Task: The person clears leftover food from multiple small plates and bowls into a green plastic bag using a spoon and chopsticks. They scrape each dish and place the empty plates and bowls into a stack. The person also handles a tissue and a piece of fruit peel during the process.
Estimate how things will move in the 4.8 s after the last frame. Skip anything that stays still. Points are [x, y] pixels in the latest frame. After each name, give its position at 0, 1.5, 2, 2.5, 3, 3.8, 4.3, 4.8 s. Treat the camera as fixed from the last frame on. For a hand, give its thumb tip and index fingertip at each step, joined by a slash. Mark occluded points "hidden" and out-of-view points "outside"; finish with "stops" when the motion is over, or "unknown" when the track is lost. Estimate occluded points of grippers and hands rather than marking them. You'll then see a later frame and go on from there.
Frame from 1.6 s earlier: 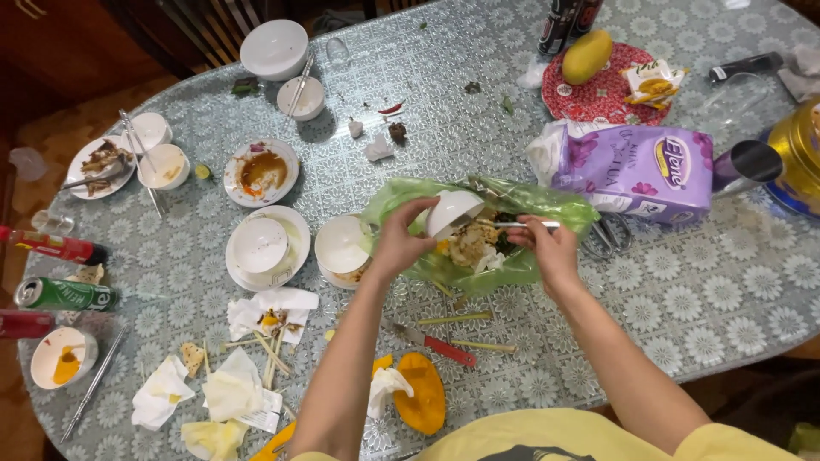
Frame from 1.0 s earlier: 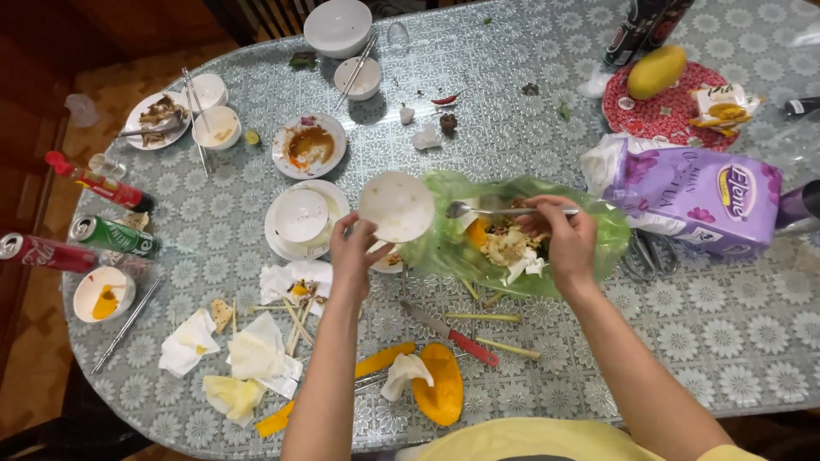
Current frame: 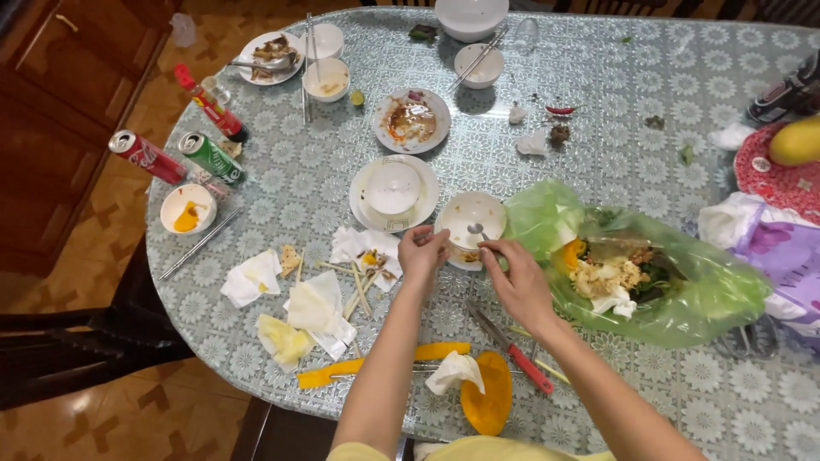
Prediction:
small white bowl: [187, 209] [227, 205] [443, 213] [616, 263] [620, 240] [472, 214] [480, 219] [480, 219]
metal spoon: [487, 242] [300, 188] [484, 206] [646, 272] [661, 274] [683, 275] [537, 225] [545, 179]
small mango peel piece: [187, 218] [226, 210] [436, 205] [600, 258] [611, 270] [603, 311] stops
left hand: [446, 232]/[432, 230] [249, 225]/[235, 228] [426, 242]/[417, 229] [584, 278]/[574, 247] [589, 271]/[605, 233] [461, 236]/[435, 230] [449, 200]/[438, 193] [488, 106]/[473, 113]
right hand: [485, 252]/[481, 249] [319, 189]/[312, 190] [523, 236]/[510, 223] [680, 286]/[661, 290] [658, 282]/[643, 283] [673, 265]/[650, 269] [543, 241]/[535, 236] [546, 192]/[538, 190]

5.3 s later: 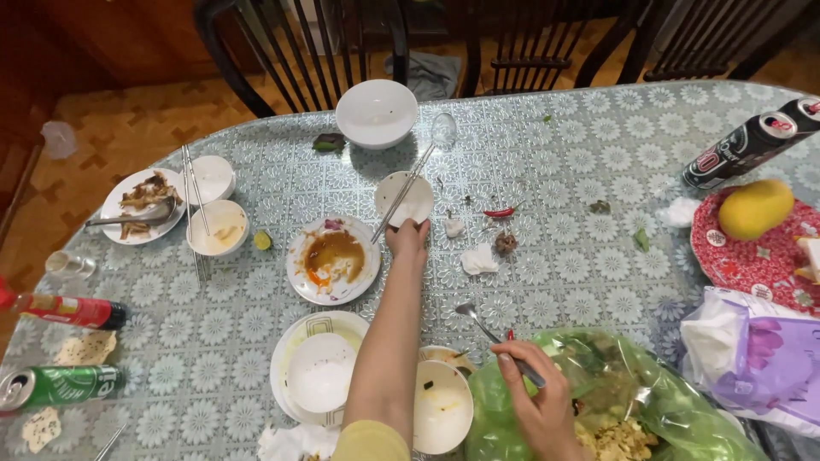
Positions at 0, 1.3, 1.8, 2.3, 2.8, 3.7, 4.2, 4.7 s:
small white bowl: [404, 200] outside outside outside [633, 455] [375, 393] [327, 368] [309, 374]
metal spoon: [496, 341] [586, 379] [656, 425] [657, 386] [654, 406] [582, 419] [378, 394] [358, 375]
pair of metal chopsticks: [404, 192] [472, 299] stops
left hand: [415, 225]/[397, 218] outside/[503, 429] outside/[616, 441] outside/[598, 411] outside/[606, 431] [374, 434]/[357, 411] [321, 411]/[304, 403] [288, 401]/[264, 394]
right hand: [505, 363]/[493, 351] [686, 455]/[659, 456] outside [740, 439]/[717, 438] [709, 446]/[692, 443] outside outside [328, 435]/[320, 420]

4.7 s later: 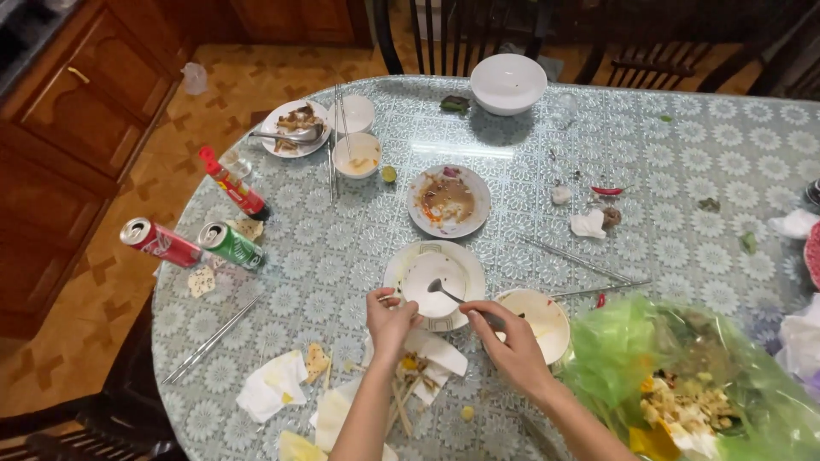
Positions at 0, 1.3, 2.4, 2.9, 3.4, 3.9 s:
small white bowl: [356, 155] [368, 201] [678, 416] [683, 367] [746, 380] [481, 307]
metal spoon: [463, 302] [575, 329] [701, 314] [746, 309] [521, 316] [521, 316]
left hand: [414, 300]/[392, 292] [371, 226]/[359, 221] [647, 443]/[624, 415] [674, 390]/[640, 349] [711, 413]/[724, 361] [472, 333]/[453, 321]
right hand: [470, 316]/[457, 308] [611, 334]/[590, 325] [812, 384]/[794, 373] outside outside [685, 411]/[652, 380]

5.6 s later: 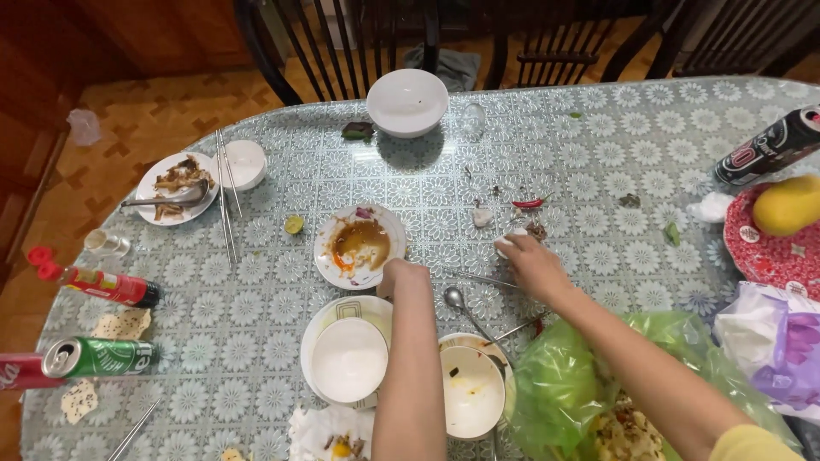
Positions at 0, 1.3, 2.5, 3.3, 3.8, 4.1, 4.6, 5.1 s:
sauce-stained floral plate: [360, 246] [508, 370] outside outside outside outside outside outside
small crumpled white tissue: [510, 241] [578, 273] outside [625, 428] [612, 416] [647, 427] [619, 453] outside
left hand: [413, 307]/[401, 286] [460, 410]/[420, 366] outside outside/[562, 438] outside/[581, 415] outside/[556, 413] outside/[571, 413] outside/[575, 419]
right hand: [512, 264]/[497, 257] [569, 284]/[562, 263] [668, 447]/[635, 444] [623, 404]/[607, 407] [613, 398]/[595, 400] [639, 401]/[622, 396] [626, 420]/[602, 431] [613, 426]/[591, 447]

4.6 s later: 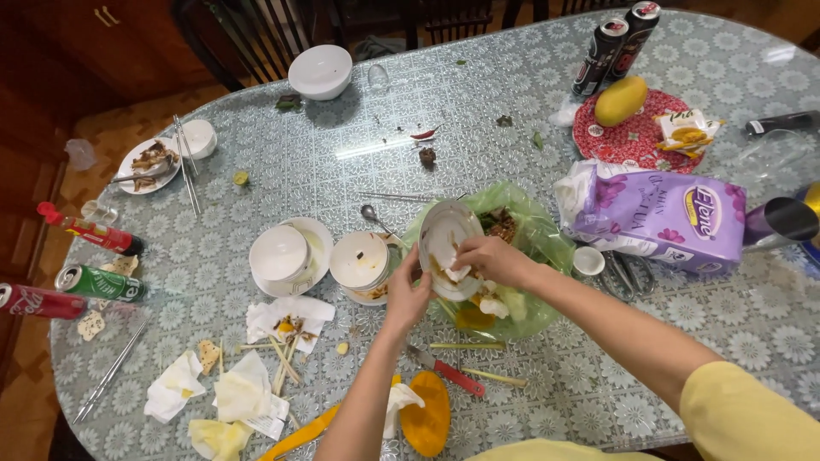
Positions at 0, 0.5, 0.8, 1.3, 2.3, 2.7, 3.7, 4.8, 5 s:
sauce-stained floral plate: [451, 250] [449, 254] [445, 254] [446, 242] [455, 245] [435, 250] [356, 327] [371, 354] [386, 346]
small crumpled white tissue: [455, 268] [444, 272] [445, 274] [464, 240] [472, 281] [478, 264] [484, 275] stops
red-handled knife: [442, 368] [442, 368] [442, 368] [442, 368] [442, 368] [442, 368] [442, 368] [484, 346] [484, 347]
left hand: [430, 275]/[418, 245] [431, 277]/[419, 246] [422, 277]/[410, 249] [419, 272]/[411, 238] [434, 272]/[429, 238] [409, 280]/[400, 246] [336, 374]/[318, 352] [351, 384]/[337, 370] [360, 375]/[345, 364]
right hand: [474, 257]/[457, 267] [455, 255]/[441, 272] [448, 267]/[448, 282] [482, 233]/[462, 237] [485, 267]/[471, 279] [495, 262]/[481, 265] [501, 284]/[480, 270] [495, 370]/[495, 351] [455, 385]/[453, 366]

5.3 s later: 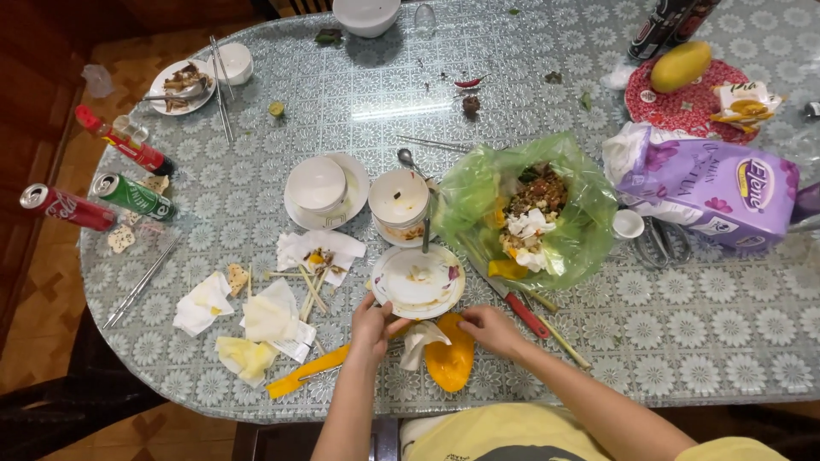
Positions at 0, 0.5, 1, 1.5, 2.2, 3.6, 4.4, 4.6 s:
sauce-stained floral plate: [418, 279] [424, 289] [433, 282] [443, 281] [446, 293] [439, 283] stops
large mango peel half: [450, 352] [459, 355] [463, 355] [478, 358] [520, 218] [515, 194] stops
folded white tissue: [422, 342] [422, 342] [422, 342] [444, 341] [441, 362] stops
green plastic bag: [527, 211] [527, 211] [527, 211] [527, 211] [527, 211] [533, 208] [524, 190] [524, 190]
left hand: [387, 303]/[374, 295] [391, 310]/[380, 298] [408, 307]/[401, 299] [431, 311]/[420, 305] [428, 335]/[408, 313] [366, 217]/[365, 230] [462, 236]/[440, 234] [466, 218]/[438, 234]
right hand: [459, 328]/[457, 323] [487, 325]/[483, 317] [454, 342]/[471, 313] [494, 347]/[490, 324] [541, 217]/[557, 201] [475, 253]/[480, 244] [543, 244]/[572, 211] [549, 229]/[599, 196]

